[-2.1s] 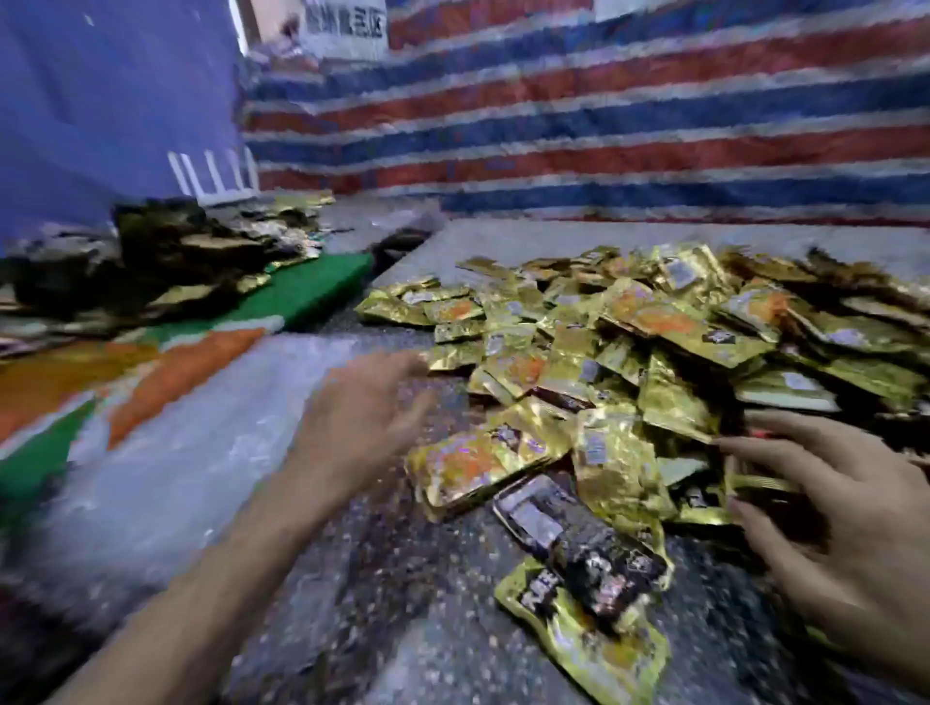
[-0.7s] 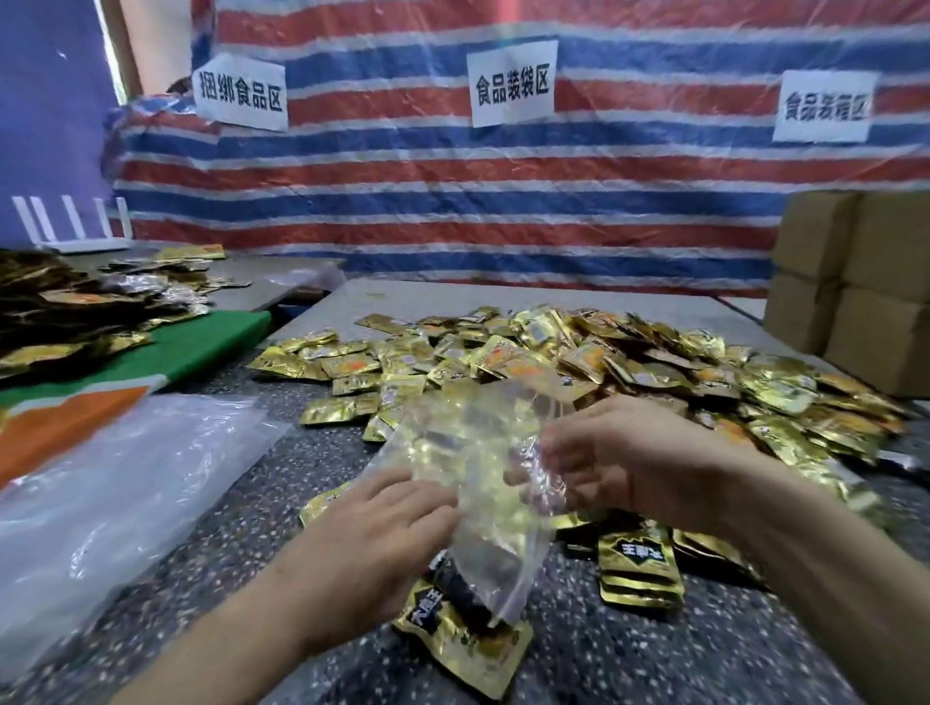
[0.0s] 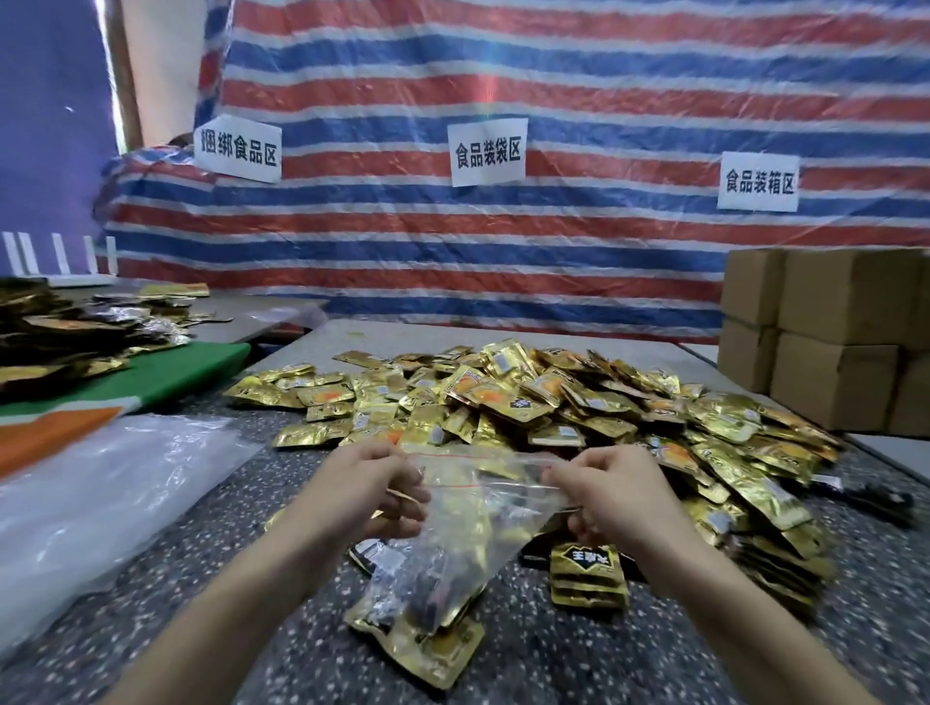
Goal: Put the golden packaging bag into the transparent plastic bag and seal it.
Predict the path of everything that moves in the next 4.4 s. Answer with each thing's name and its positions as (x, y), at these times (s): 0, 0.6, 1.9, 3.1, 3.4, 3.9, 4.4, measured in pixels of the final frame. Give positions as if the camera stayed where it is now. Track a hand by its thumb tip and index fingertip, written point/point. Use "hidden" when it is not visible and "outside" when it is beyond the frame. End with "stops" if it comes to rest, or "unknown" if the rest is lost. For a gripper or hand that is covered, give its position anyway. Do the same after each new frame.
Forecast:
clear zip bag with red seal line: (462, 523) (429, 500) (458, 542) (518, 513) (523, 513) (491, 501) (482, 498)
bundle of golden snack packets: (501, 397) (501, 397) (545, 413) (504, 544) (537, 545) (516, 545) (507, 546)
bundle of gold and black snack packets: (400, 574) (400, 574) (400, 574) (400, 574) (400, 574) (418, 581) (356, 549)
left hand: (410, 473)/(415, 482) (401, 465)/(419, 415) (469, 416)/(478, 391) (462, 399)/(503, 389) (495, 364)/(503, 370) (437, 624)/(465, 556) (406, 483)/(399, 504)
right hand: (540, 469)/(550, 494) (547, 364)/(543, 376) (566, 411)/(558, 416) (575, 353)/(569, 341) (566, 413)/(562, 419) (566, 394)/(560, 399) (550, 387)/(549, 400)

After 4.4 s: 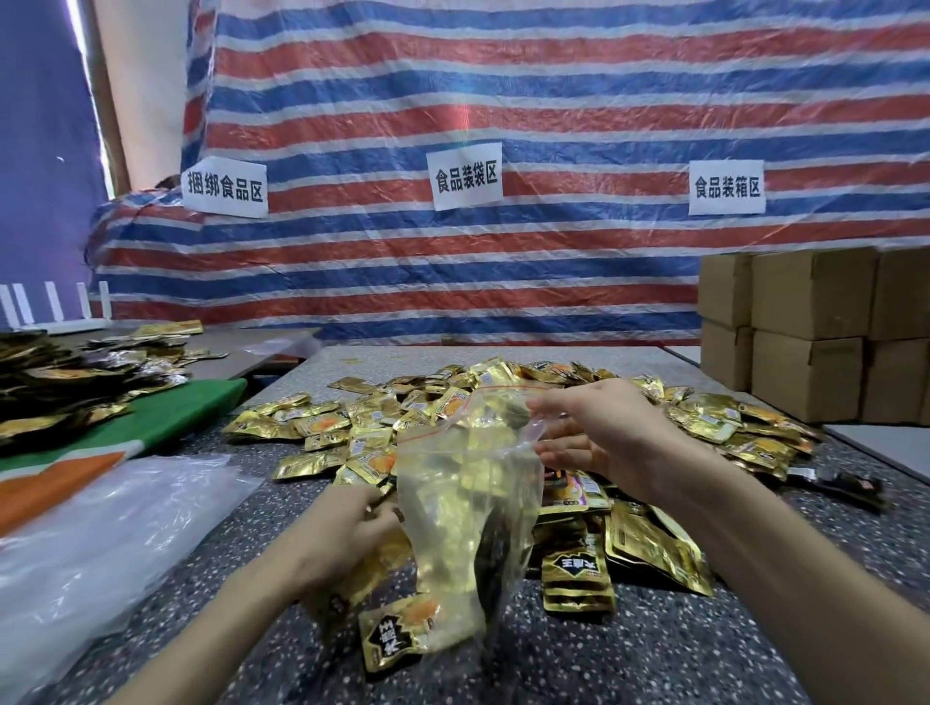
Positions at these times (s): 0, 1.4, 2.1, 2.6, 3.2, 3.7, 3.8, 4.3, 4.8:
clear zip bag with red seal line: (468, 516) (497, 516) (472, 522) (483, 516) (480, 546) (478, 553) (481, 553) (479, 537) (478, 523)
bundle of golden snack packets: (494, 560) (529, 577) (493, 589) (507, 574) (521, 587) (517, 582) (519, 585) (521, 587) (508, 585)
bundle of gold and black snack packets: (356, 574) (471, 505) (436, 580) (431, 571) (456, 601) (432, 604) (429, 598) (434, 603) (426, 590)
left hand: (399, 507)/(394, 528) (479, 464)/(467, 462) (383, 441)/(389, 446) (393, 407)/(397, 409) (440, 430)/(445, 425) (446, 422)/(450, 420) (451, 418)/(450, 423) (441, 410)/(441, 419) (403, 405)/(405, 413)
right hand: (523, 409)/(525, 421) (516, 378)/(515, 405) (545, 419)/(545, 430) (573, 406)/(574, 417) (432, 424)/(434, 421) (446, 411)/(445, 422) (446, 414)/(448, 423) (461, 416)/(472, 426) (529, 425)/(530, 430)

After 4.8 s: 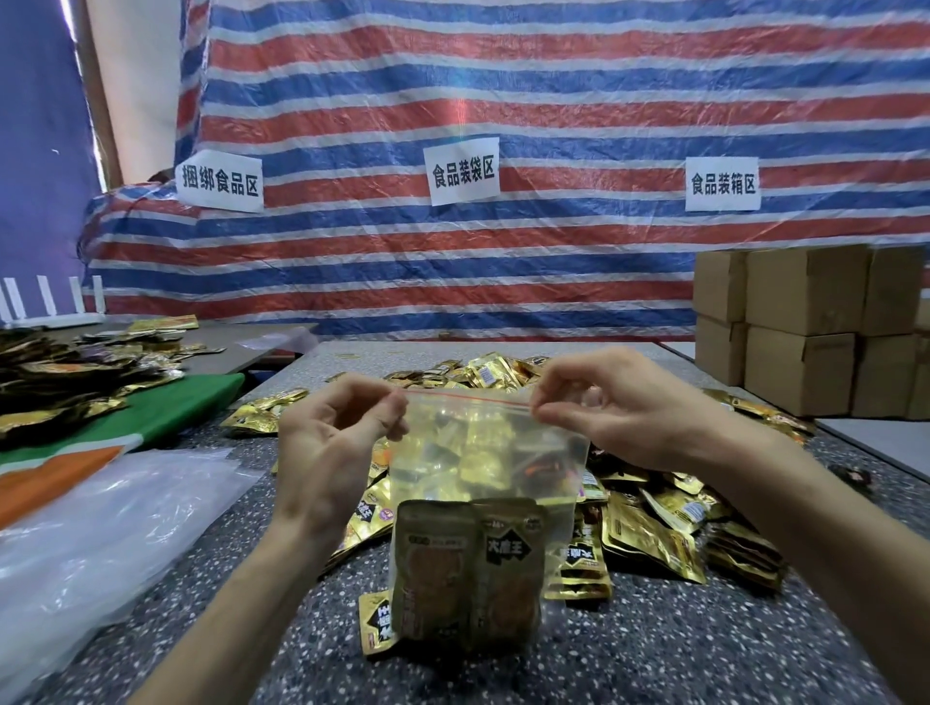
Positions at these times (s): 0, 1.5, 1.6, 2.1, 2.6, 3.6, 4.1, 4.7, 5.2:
clear zip bag with red seal line: (480, 512) (461, 538) (461, 542) (443, 551) (450, 554) (467, 525) (461, 522) (498, 528) (503, 523)
bundle of golden snack packets: (509, 571) (486, 585) (485, 585) (473, 595) (480, 599) (495, 587) (491, 587) (548, 589) (552, 589)
bundle of gold and black snack packets: (433, 571) (408, 594) (411, 597) (402, 611) (405, 614) (411, 587) (406, 582) (458, 594) (460, 594)
left hand: (405, 396)/(407, 404) (439, 409)/(444, 411) (435, 408)/(440, 413) (416, 411)/(419, 418) (420, 420)/(428, 424) (408, 393)/(412, 405) (380, 397)/(387, 406) (388, 428)/(393, 429) (392, 423)/(402, 424)
right hand: (529, 416)/(531, 420) (440, 410)/(446, 416) (436, 407)/(441, 418) (422, 415)/(419, 421) (431, 432)/(430, 427) (487, 415)/(503, 426) (564, 436)/(553, 437) (591, 416)/(585, 405) (600, 418)/(591, 392)

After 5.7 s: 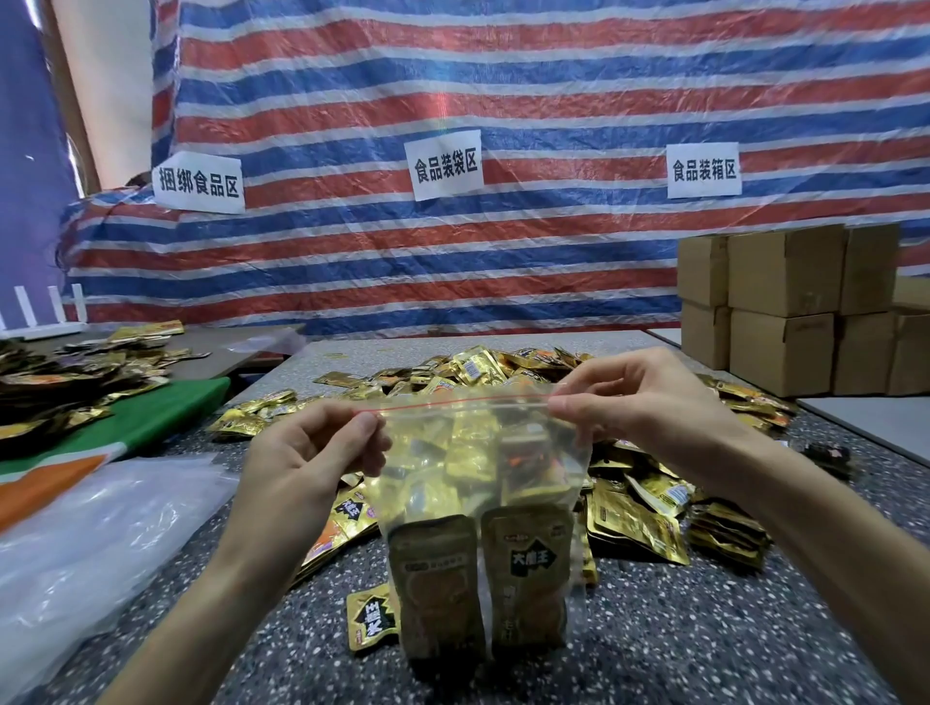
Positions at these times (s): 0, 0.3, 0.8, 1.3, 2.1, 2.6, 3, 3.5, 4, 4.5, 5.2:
clear zip bag with red seal line: (480, 520) (483, 522) (476, 522) (478, 540) (475, 542) (485, 546) (489, 546) (502, 535) (507, 535) (498, 507) (776, 417)
bundle of golden snack packets: (527, 579) (529, 579) (530, 585) (556, 596) (555, 589) (550, 594) (538, 594) (526, 591) (533, 598) (537, 594) (774, 473)
bundle of gold and black snack packets: (437, 589) (439, 589) (437, 593) (441, 613) (441, 611) (447, 607) (444, 600) (446, 580) (453, 577) (441, 577) (731, 454)
left hand: (368, 422)/(389, 427) (374, 420)/(392, 421) (367, 412)/(371, 400) (554, 407)/(546, 415) (501, 411)/(492, 416) (482, 407)/(477, 417) (463, 412)/(460, 424) (451, 409)/(447, 420) (447, 410)/(436, 422) (426, 392)/(423, 413) (612, 498)/(616, 456)
right hand: (554, 413)/(548, 414) (546, 411)/(548, 418) (533, 408)/(536, 414) (542, 420)/(541, 419) (523, 415)/(525, 422) (490, 417)/(508, 428) (475, 417)/(472, 422) (445, 409)/(442, 410) (446, 405)/(442, 412) (545, 576)/(537, 493) (777, 437)/(787, 438)

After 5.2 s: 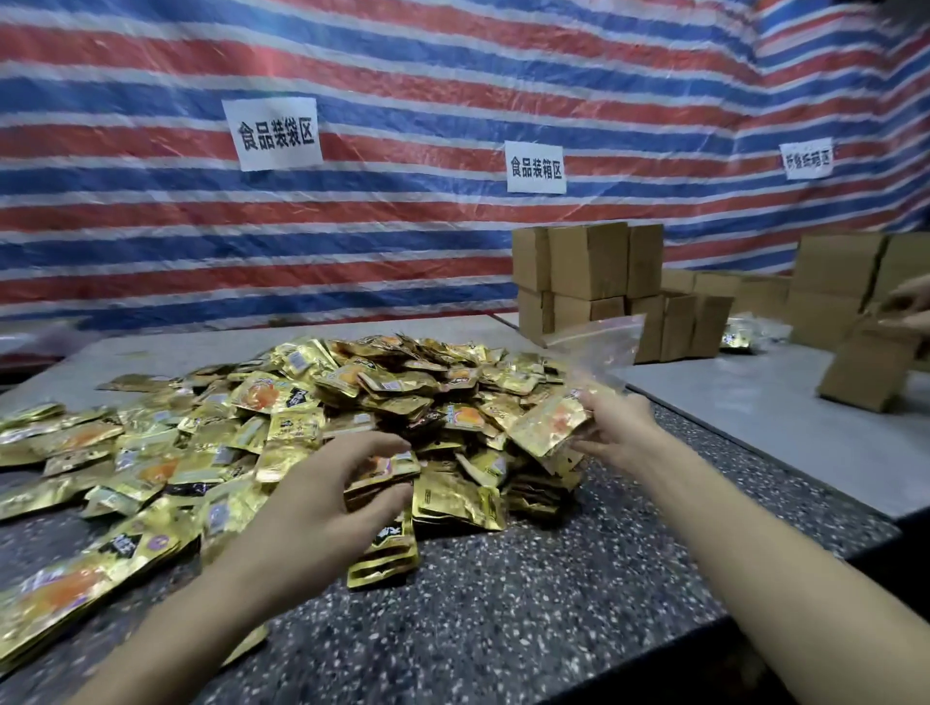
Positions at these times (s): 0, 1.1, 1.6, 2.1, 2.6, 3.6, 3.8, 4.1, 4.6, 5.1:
clear zip bag with red seal line: (578, 385) hidden hidden (551, 477) stops
bundle of gold and black snack packets: (545, 422) hidden hidden (562, 495) stops
clear zip bag with red seal line: hidden outside outside (230, 497) (276, 499) (212, 536) (222, 533) (235, 548) (241, 576) (279, 529)
stack of golden snack packets with black logo: (384, 552) (384, 552) (384, 552) (384, 552) (384, 552) (377, 553) (358, 538) (378, 433) (299, 422) (282, 469)
left hand: (413, 483)/(418, 439) outside outside (144, 541)/(217, 530) (252, 444)/(249, 508) (176, 463)/(187, 480) (185, 466)/(196, 488) (199, 470)/(207, 497) (227, 450)/(240, 489) (227, 411)/(230, 470)
right hand: (575, 403)/(583, 403) (186, 522)/(177, 511) (160, 457)/(172, 470) (287, 449)/(289, 466) (265, 528)/(296, 535) (411, 568)/(359, 519) (378, 536)/(350, 501) (401, 403)/(389, 429) (337, 370)/(320, 406) (305, 504)/(308, 445)

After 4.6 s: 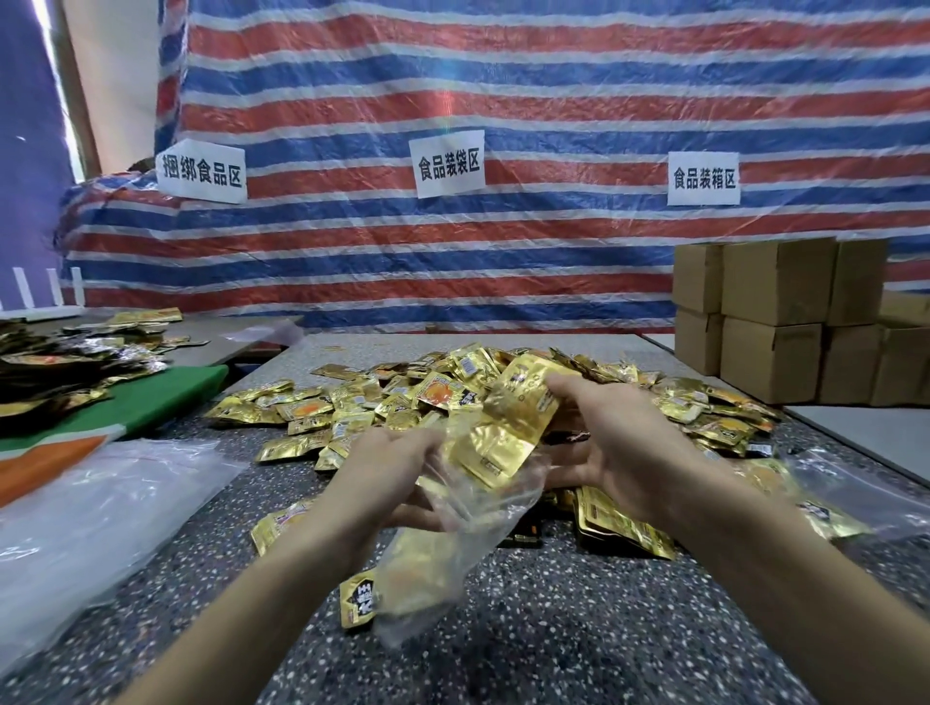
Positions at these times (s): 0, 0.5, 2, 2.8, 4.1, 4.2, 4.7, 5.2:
clear zip bag with red seal line: (450, 538) (483, 506) (519, 510) (532, 534) (545, 527) (548, 510) (523, 485) (529, 493)
stack of golden snack packets with black logo: (511, 419) (504, 455) (519, 548) (552, 575) (539, 585) (526, 552) (489, 533) (488, 535)
bundle of golden snack packets with barcode: (418, 530) (418, 530) (426, 525) (388, 427) (508, 475) (527, 509) (534, 518) (558, 526)
left hand: (445, 434)/(450, 467) (449, 403)/(449, 450) (436, 470)/(408, 487) (403, 419)/(381, 394) (531, 456)/(514, 439) (491, 498)/(513, 423) (441, 409)/(463, 390) (446, 398)/(450, 402)
right hand: (539, 378)/(523, 408) (515, 488)/(514, 439) (553, 413)/(564, 459) (531, 414)/(543, 461) (560, 394)/(565, 424) (581, 388)/(583, 417) (605, 394)/(594, 402) (606, 380)/(603, 369)

